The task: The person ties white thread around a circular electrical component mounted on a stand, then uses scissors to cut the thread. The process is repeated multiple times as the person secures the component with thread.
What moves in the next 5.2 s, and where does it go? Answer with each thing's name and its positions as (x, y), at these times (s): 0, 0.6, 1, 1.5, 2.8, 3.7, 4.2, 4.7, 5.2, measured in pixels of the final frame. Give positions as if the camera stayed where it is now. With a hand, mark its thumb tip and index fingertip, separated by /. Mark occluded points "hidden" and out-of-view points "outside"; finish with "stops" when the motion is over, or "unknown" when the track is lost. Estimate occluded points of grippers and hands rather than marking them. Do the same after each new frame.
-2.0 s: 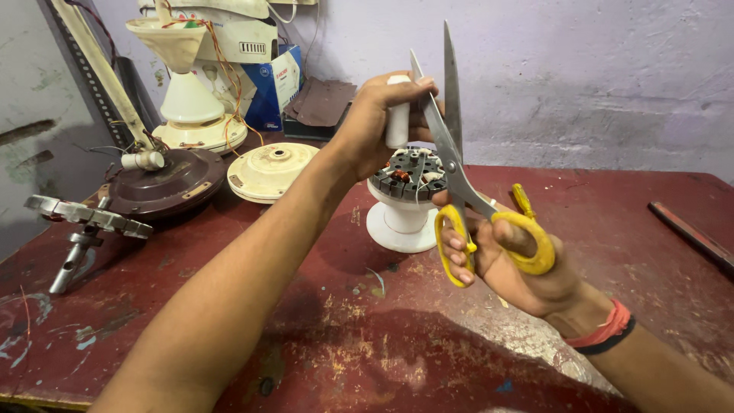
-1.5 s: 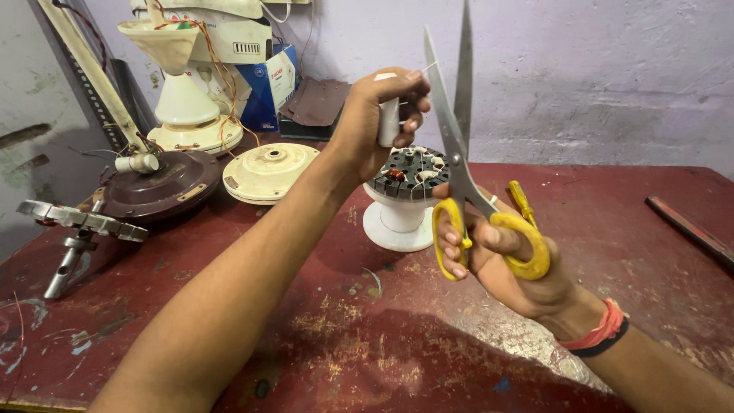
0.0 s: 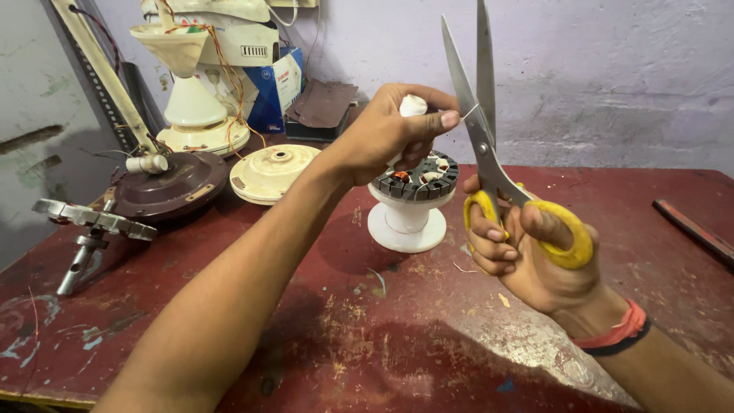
yellow-handled scissors: (490, 166) (488, 167) (488, 177) (545, 166) (569, 231) stops
white thread spool: (408, 117) (430, 113) (428, 110) (447, 143) (385, 120) (317, 233) stops
length of white thread: (469, 111) (472, 110) (471, 103) (349, 215) (333, 234) (487, 211) (434, 247) (388, 255) (380, 243)
left hand: (459, 116)/(464, 119) (464, 113)/(465, 113) (464, 105)/(471, 109) (476, 134)/(483, 130) (420, 166)/(428, 172) (347, 212)/(342, 203) (464, 132)/(456, 179) (447, 112)/(442, 134) (458, 166)/(440, 189)
right hand: (540, 203)/(469, 190) (533, 204)/(460, 187) (504, 223)/(472, 204) (539, 258)/(512, 187) (409, 204)/(377, 192) (562, 121)/(543, 131) (452, 165)/(449, 154) (424, 195)/(424, 181) (428, 195)/(427, 187)

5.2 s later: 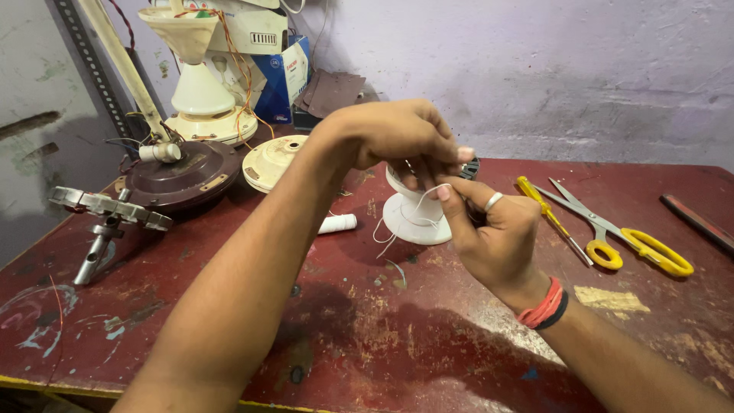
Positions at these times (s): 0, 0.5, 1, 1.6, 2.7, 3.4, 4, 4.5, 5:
length of white thread: (396, 235) (444, 211) (435, 221) (417, 232) (411, 260) (414, 260) (415, 258) (447, 204) (448, 203)
thin wire needle: hidden hidden hidden hidden (455, 199) (462, 193) (463, 192) (452, 185) hidden
left hand: (476, 159)/(455, 182) (445, 142)/(468, 144) (447, 99)/(475, 90) (486, 93)/(497, 106) (450, 196)/(457, 186) (454, 191)/(460, 199) (457, 193)/(462, 205) (440, 177)/(452, 184) (450, 180)/(443, 179)
right hand: (444, 187)/(443, 179) (473, 170)/(469, 171) (456, 202)/(449, 192) (512, 274)/(537, 268) (457, 209)/(460, 212) (464, 200)/(466, 189) (471, 192)/(468, 193) (466, 188)/(462, 191) (461, 195)/(458, 198)

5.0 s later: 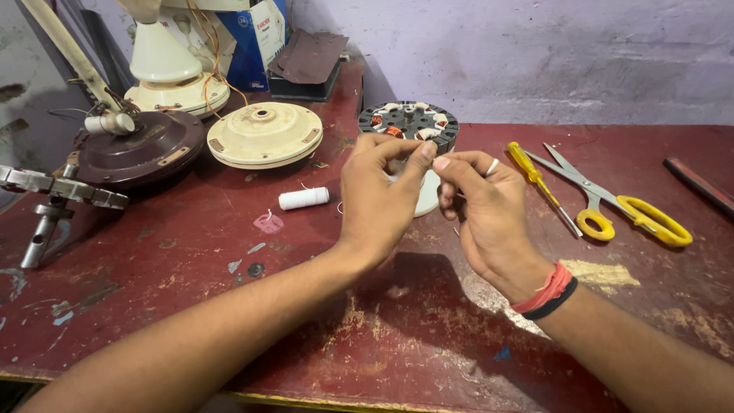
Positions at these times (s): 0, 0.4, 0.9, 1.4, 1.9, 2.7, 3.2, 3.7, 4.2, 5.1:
length of white thread: (431, 172) (399, 234) (391, 227) (391, 229) (390, 227) (381, 235) (381, 235) (379, 238) (379, 238) (405, 203)
thin wire needle: hidden hidden hidden (429, 169) (431, 167) (436, 161) (440, 157) (435, 160) (435, 160) (434, 154)
left hand: (432, 147)/(426, 147) (432, 150)/(426, 155) (426, 165)/(425, 167) (420, 157)/(424, 154) (418, 150)/(425, 144) (439, 167)/(438, 149) (436, 163)/(435, 151) (435, 163)/(419, 152) (438, 164)/(428, 153) (428, 158)/(429, 151)
right hand: (446, 164)/(443, 167) (438, 166)/(441, 164) (434, 172)/(434, 162) (437, 175)/(438, 164) (440, 173)/(442, 164) (442, 162)/(442, 156) (449, 157)/(443, 148) (443, 164)/(436, 154) (444, 158)/(439, 160) (441, 162)/(438, 161)

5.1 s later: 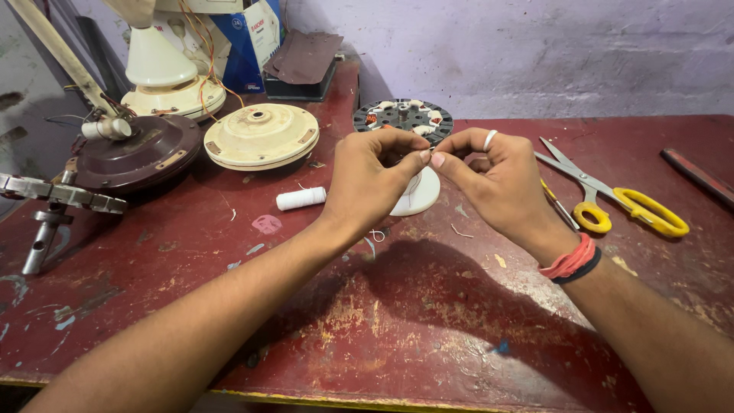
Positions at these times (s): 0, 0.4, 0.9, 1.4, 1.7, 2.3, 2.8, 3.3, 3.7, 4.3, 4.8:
length of white thread: (404, 201) (413, 198) (416, 193) (417, 193) (417, 194) (418, 194) (420, 189) (421, 188) (420, 184) (434, 151) (438, 155)
thin wire needle: (431, 150) (426, 155) (420, 160) (414, 166) (414, 167) (414, 167) (414, 168) (417, 168) (414, 170) hidden hidden
right hand: (438, 159)/(436, 157) (438, 156)/(440, 150) (440, 154)/(439, 154) (437, 158)/(436, 146) (441, 154)/(441, 146) (442, 152)/(442, 146) (449, 138)/(442, 152) (440, 166)/(442, 159) (444, 155)/(448, 153) (455, 149)/(458, 158) (454, 142)/(447, 148)

